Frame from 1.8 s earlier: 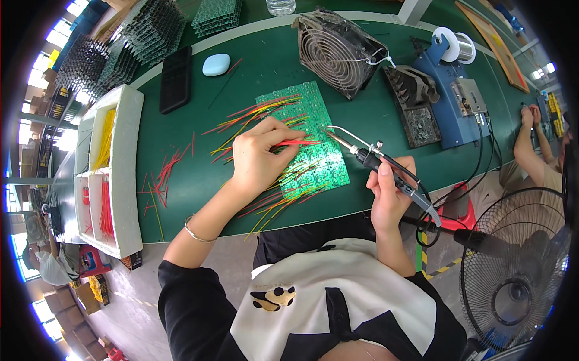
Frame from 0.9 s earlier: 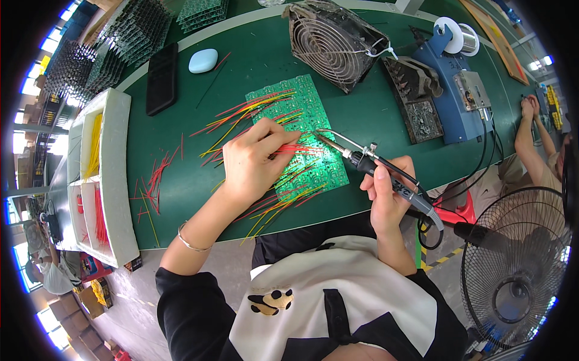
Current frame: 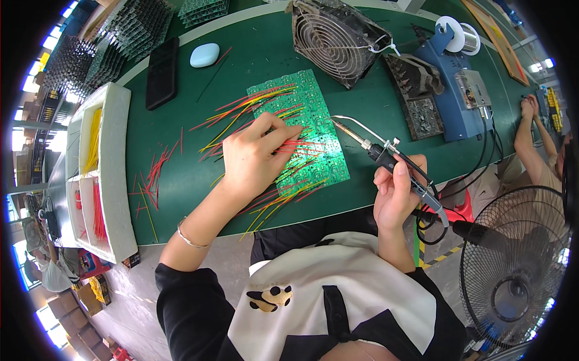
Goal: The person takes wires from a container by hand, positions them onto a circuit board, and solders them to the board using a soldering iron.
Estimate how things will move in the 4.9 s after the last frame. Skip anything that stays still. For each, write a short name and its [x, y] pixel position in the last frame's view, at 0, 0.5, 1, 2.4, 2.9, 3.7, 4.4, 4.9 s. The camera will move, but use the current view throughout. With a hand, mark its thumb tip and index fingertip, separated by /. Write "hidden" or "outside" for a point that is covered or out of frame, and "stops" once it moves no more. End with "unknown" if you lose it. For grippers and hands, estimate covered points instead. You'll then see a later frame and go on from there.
soldering iron with solder feed tube: [384, 158] [401, 160] [395, 165] [383, 167] [382, 169] [374, 176] stops
bunch of short red wires: [289, 145] [257, 134] [262, 149] [258, 130] [289, 143] [302, 150] stops
left hand: [294, 139]/[297, 133] [258, 135]/[259, 125] [284, 158]/[279, 154] [270, 138]/[266, 137] [299, 151]/[294, 145] [297, 153]/[298, 148] [299, 152]/[302, 147] [296, 152]/[302, 144]
right hand: [400, 162]/[397, 162] [418, 166]/[412, 164] [410, 169]/[405, 167] [395, 172]/[393, 170] [393, 172]/[391, 170] [387, 178]/[387, 176] stops

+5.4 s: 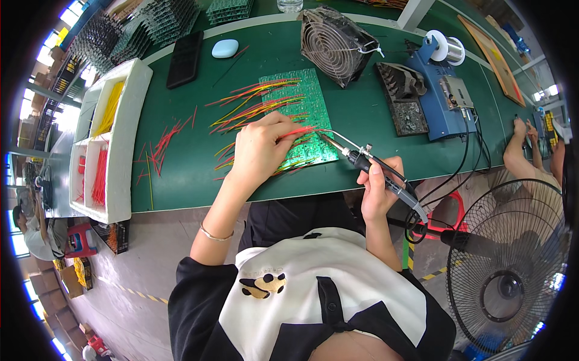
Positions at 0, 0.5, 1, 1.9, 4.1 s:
soldering iron with solder feed tube: [362, 162] [364, 161] [372, 159] [393, 175] [369, 182]
bunch of short red wires: [299, 132] [301, 129] [298, 131] [260, 155] [292, 158]
left hand: [292, 136]/[298, 129] [291, 135]/[298, 128] [292, 135]/[295, 128] [275, 163]/[268, 159] [293, 160]/[293, 155]
right hand: [374, 164]/[373, 166] [376, 162]/[375, 164] [385, 163]/[384, 161] [409, 180]/[403, 176] [383, 182]/[383, 185]

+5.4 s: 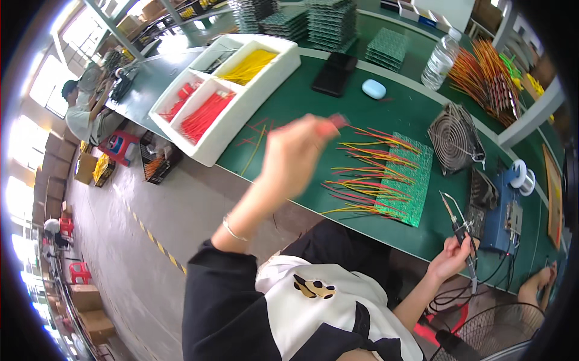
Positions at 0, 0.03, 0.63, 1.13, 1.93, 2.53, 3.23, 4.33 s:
soldering iron with solder feed tube: [460, 236] [460, 234] [457, 228] [448, 219] [454, 228] [452, 228] [454, 229] [439, 234]
green circuit board panel with wires: [404, 179] [404, 179] [404, 179] [404, 179] [404, 179] [404, 179] [401, 208] [406, 208]
bunch of short red wires: [329, 125] [306, 105] hidden hidden hidden hidden hidden hidden
few short red wires: hidden hidden hidden hidden [280, 129] [288, 108] hidden [414, 188]
left hand: [326, 136]/[328, 135] [307, 111]/[309, 114] [201, 80]/[198, 90] [157, 108]/[159, 103] [272, 122]/[275, 115] [285, 109]/[283, 108] [409, 168]/[409, 166] [399, 185]/[407, 184]
right hand: [470, 235]/[461, 238] [470, 235]/[461, 238] [464, 226]/[459, 227] [456, 221]/[452, 225] [462, 231]/[458, 236] [461, 232]/[456, 236] [463, 233]/[457, 237] [446, 242]/[444, 243]

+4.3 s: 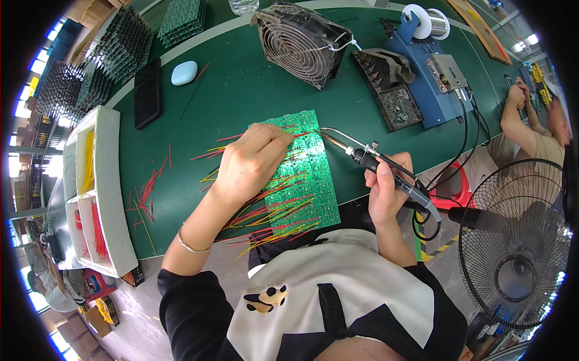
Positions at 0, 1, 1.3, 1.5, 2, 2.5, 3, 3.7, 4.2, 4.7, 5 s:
soldering iron with solder feed tube: [368, 162] [368, 160] [365, 159] [366, 160] [368, 161] [377, 161] [380, 179] [377, 183] [372, 183] [374, 182] [377, 182]
few short red wires: [299, 135] [298, 134] [299, 133] [299, 133] [299, 133] [297, 135] [309, 152] [306, 156] stops
left hand: [281, 146]/[287, 140] [280, 147]/[287, 138] [280, 147]/[289, 137] [280, 146]/[289, 137] [279, 147]/[287, 138] [278, 144]/[287, 136] [291, 164]/[301, 157] [289, 165]/[294, 159] stops
right hand: [383, 165]/[382, 165] [384, 164]/[382, 162] [381, 161]/[379, 162] [380, 163]/[380, 162] [382, 163]/[381, 165] [394, 164]/[391, 163] [396, 180]/[392, 181] [394, 185]/[391, 184] [389, 186]/[386, 184] [390, 183]/[387, 183] [396, 183]/[389, 183]

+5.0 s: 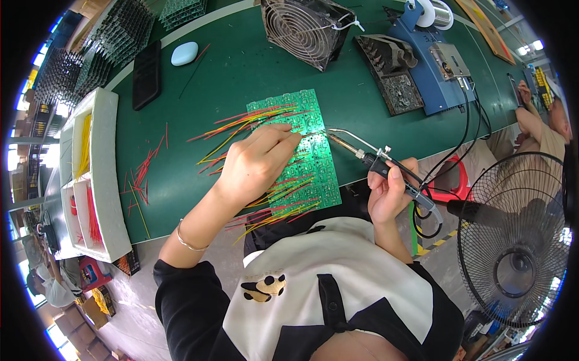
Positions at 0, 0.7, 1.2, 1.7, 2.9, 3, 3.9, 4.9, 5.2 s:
soldering iron with solder feed tube: [378, 165] [383, 147] [372, 156] [366, 158] [383, 150] [385, 148] [379, 152] [381, 164] [382, 166]
green circuit board panel with wires: [294, 153] [283, 131] stops
few short red wires: hidden hidden hidden hidden hidden hidden [172, 129] [303, 149] [306, 152]
left hand: [286, 148]/[293, 139] [260, 123]/[269, 115] [291, 140]/[297, 133] [289, 141]/[295, 133] [279, 137]/[283, 123] [213, 141]/[211, 131] [168, 134]/[162, 134] [291, 160]/[299, 153] [292, 163]/[298, 158]
right hand: [397, 167]/[390, 167] [400, 149]/[395, 150] [388, 159]/[387, 160] [380, 161]/[380, 161] [402, 154]/[395, 152] [404, 152]/[397, 152] [395, 155]/[391, 153] [395, 165]/[392, 167] [398, 168]/[393, 166]

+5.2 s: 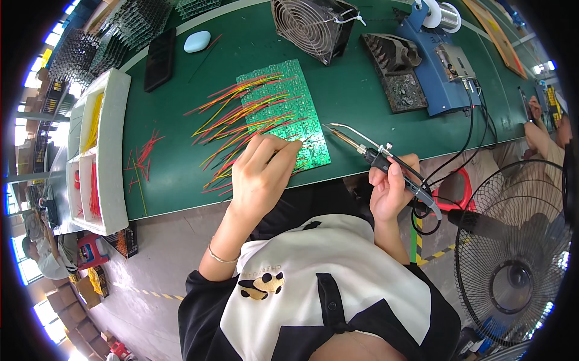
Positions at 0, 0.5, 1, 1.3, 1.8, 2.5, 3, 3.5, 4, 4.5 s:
soldering iron with solder feed tube: [380, 162] [375, 170] [373, 170] [376, 170] [383, 166] [378, 176] [378, 174] [375, 173] [375, 173] [382, 173]
few short red wires: [304, 141] [307, 144] [307, 144] [308, 143] [305, 144] [310, 151] stops
left hand: [290, 151]/[296, 145] [291, 154]/[297, 148] [292, 155]/[297, 150] [292, 154]/[297, 149] [291, 155]/[297, 148] [291, 164]/[302, 152] stops
right hand: [396, 164]/[392, 163] [390, 171]/[390, 173] [389, 172]/[388, 172] [392, 172]/[390, 172] [400, 168]/[395, 168] [397, 175]/[395, 175] [396, 175]/[393, 173] [393, 174]/[391, 177] [393, 175]/[391, 176] [401, 171]/[397, 178]

